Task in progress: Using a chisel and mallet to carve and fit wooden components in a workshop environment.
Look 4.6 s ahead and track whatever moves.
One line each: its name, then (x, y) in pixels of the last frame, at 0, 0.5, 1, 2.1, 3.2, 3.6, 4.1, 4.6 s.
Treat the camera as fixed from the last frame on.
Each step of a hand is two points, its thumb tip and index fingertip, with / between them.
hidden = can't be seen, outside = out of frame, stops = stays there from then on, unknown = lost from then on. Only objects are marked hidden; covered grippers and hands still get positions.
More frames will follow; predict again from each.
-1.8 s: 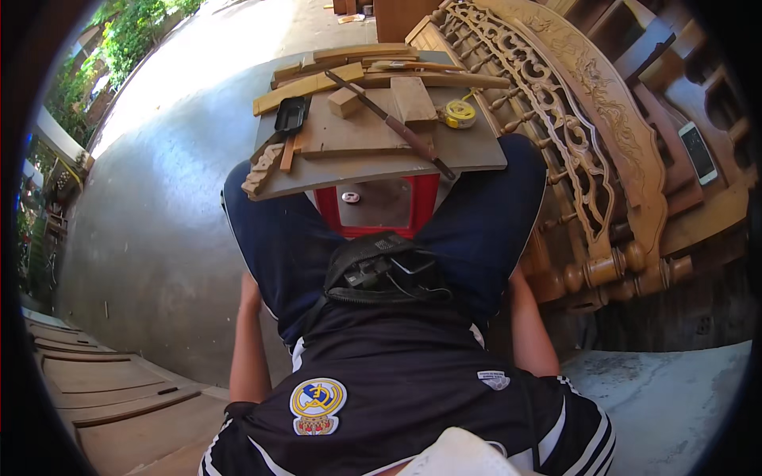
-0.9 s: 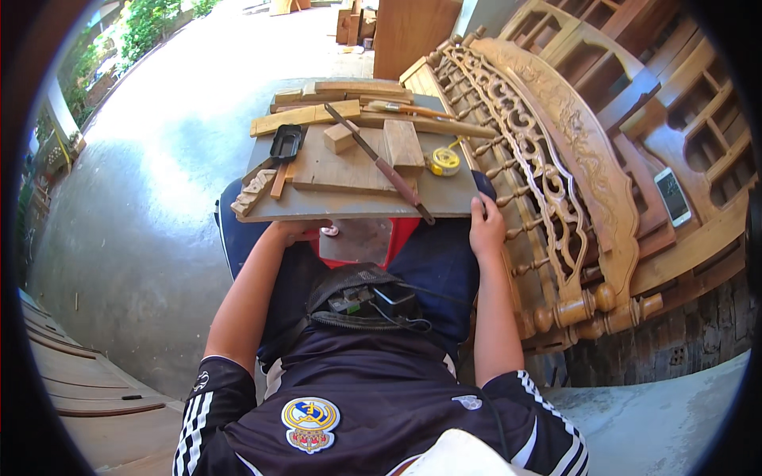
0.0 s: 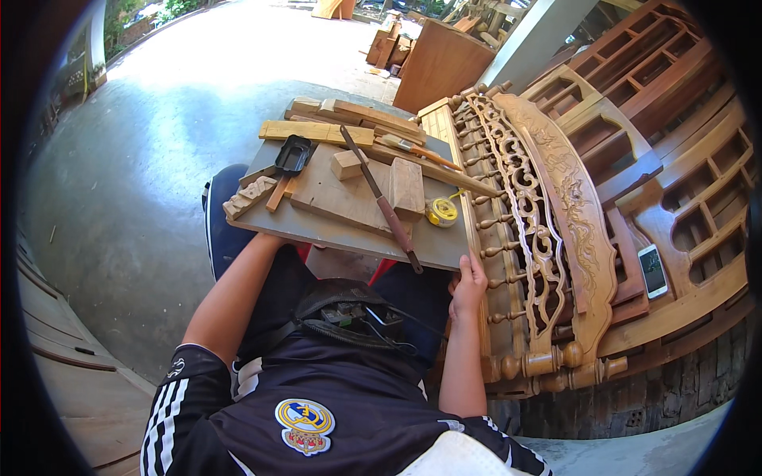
metal file with brown handle: (381, 200) (381, 200) (381, 200) (400, 226) (397, 226) (398, 226) (402, 237) (407, 243)
small wooden block: (349, 163) (349, 163) (349, 163) (366, 189) stops
left hand: (313, 244)/(313, 208) (314, 245)/(314, 202) (327, 247)/(319, 225) (379, 203)/(368, 183) (375, 199)/(369, 179) stops
right hand: (464, 257)/(463, 247) (460, 253)/(461, 243) (463, 260)/(462, 251) (407, 272)/(411, 234) (400, 271)/(406, 232) (398, 271)/(407, 232) (410, 280)/(414, 241) (416, 285)/(416, 247)

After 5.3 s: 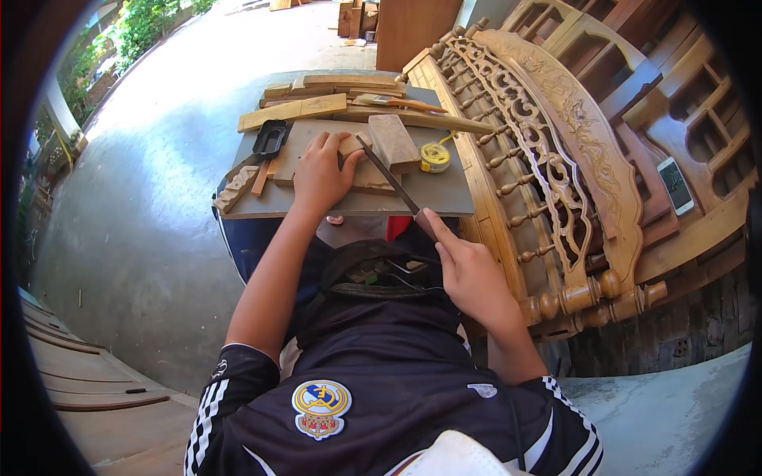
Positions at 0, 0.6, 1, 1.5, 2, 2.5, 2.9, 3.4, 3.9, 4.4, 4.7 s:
metal file with brown handle: (412, 206) (382, 176) (377, 162) (395, 182) (393, 189) (391, 188) (391, 189) (392, 188) (394, 193) stops
left hand: (358, 152)/(345, 135) (355, 154)/(342, 138) (366, 164)/(355, 145) (370, 161)/(358, 144) (366, 168)/(351, 153) (360, 167)/(344, 151) (360, 167)/(344, 152) unknown
right hand: (440, 249)/(430, 209) (407, 217)/(399, 177) (403, 210)/(393, 165) (416, 223)/(409, 185) (419, 244)/(403, 191) (412, 245)/(402, 190) (413, 245)/(407, 190) (411, 243)/(408, 191) (408, 235)/(409, 192) stops

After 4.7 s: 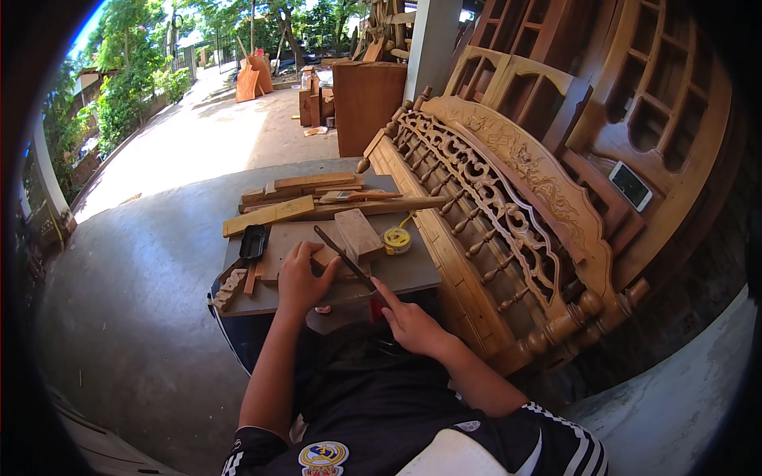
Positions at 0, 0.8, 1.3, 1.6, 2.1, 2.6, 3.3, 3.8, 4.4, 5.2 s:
metal file with brown handle: (368, 282) (392, 295) (361, 271) (387, 292) (357, 271) (352, 264) (348, 258) (336, 246) (369, 271) (353, 257)
right hand: (384, 314)/(378, 276) (413, 325)/(400, 284) (384, 306)/(368, 266) (405, 319)/(389, 280) (385, 306)/(363, 266) (377, 297)/(359, 257) (378, 286)/(355, 250) (363, 281)/(343, 244) (393, 302)/(376, 264) (386, 293)/(357, 253)

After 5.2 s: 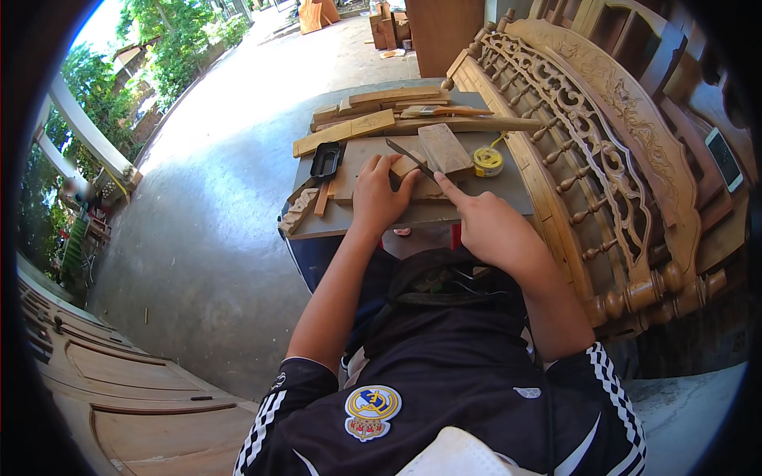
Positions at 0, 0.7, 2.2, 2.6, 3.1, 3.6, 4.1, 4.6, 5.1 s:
metal file with brown handle: (437, 177) (419, 164) (470, 210) (483, 213) (454, 203) (455, 205) (452, 199) (432, 171) (443, 186)
right hand: (472, 220)/(442, 173) (444, 202)/(419, 160) (494, 240)/(470, 200) (515, 249)/(492, 205) (482, 244)/(464, 196) (481, 254)/(464, 204) (482, 248)/(464, 201) (454, 213)/(440, 173) (466, 228)/(450, 189)

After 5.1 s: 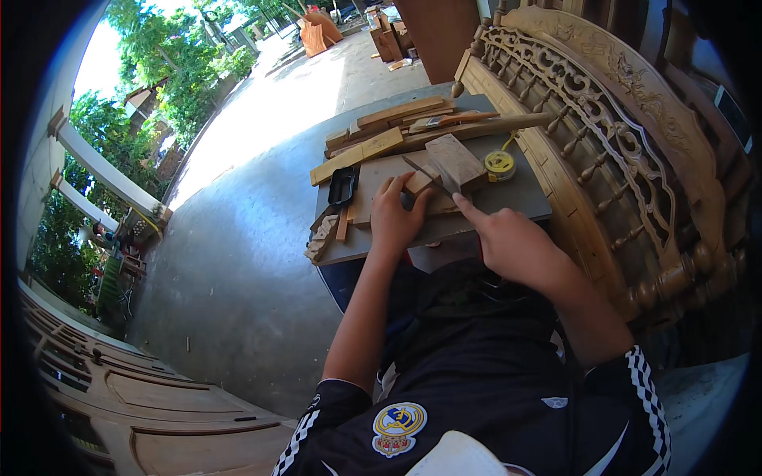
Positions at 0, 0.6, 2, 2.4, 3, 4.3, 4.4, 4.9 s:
metal file with brown handle: (457, 198) (464, 201) (450, 195) (479, 218) (485, 223) (454, 200) (444, 193) (463, 204)
right hand: (485, 237)/(465, 200) (503, 244)/(471, 205) (487, 224)/(458, 191) (510, 244)/(481, 206) (516, 247)/(486, 212) (484, 238)/(466, 196) (470, 228)/(454, 189) (493, 241)/(472, 200)

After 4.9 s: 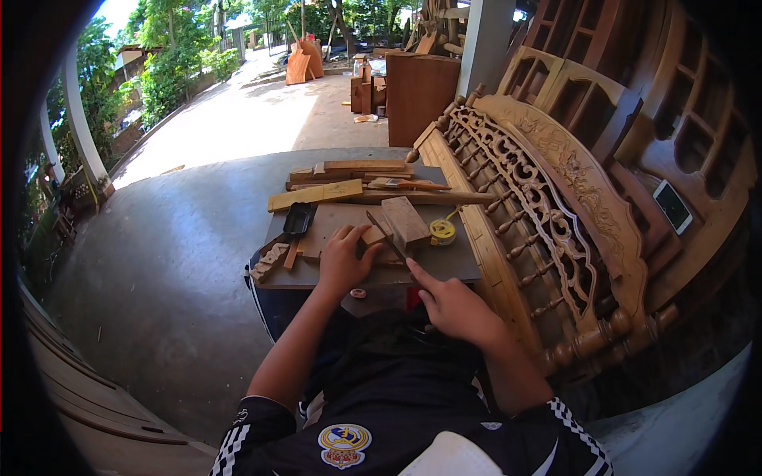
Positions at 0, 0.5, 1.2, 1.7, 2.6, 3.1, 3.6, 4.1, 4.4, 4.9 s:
metal file with brown handle: (405, 259) (417, 272) (390, 245) (392, 254) (394, 255) (392, 254) (393, 255) (393, 253) stops
small wooden block: (373, 236) (370, 228) (366, 232) (366, 236) (364, 234) (360, 233) stops
right hand: (426, 295)/(413, 257) (436, 306)/(425, 270) (408, 280)/(397, 245) (407, 288)/(397, 251) (418, 292)/(408, 259) (415, 289)/(411, 263) (411, 290)/(414, 264) (412, 286)/(411, 262) (412, 286)/(410, 262) (412, 283)/(404, 249)

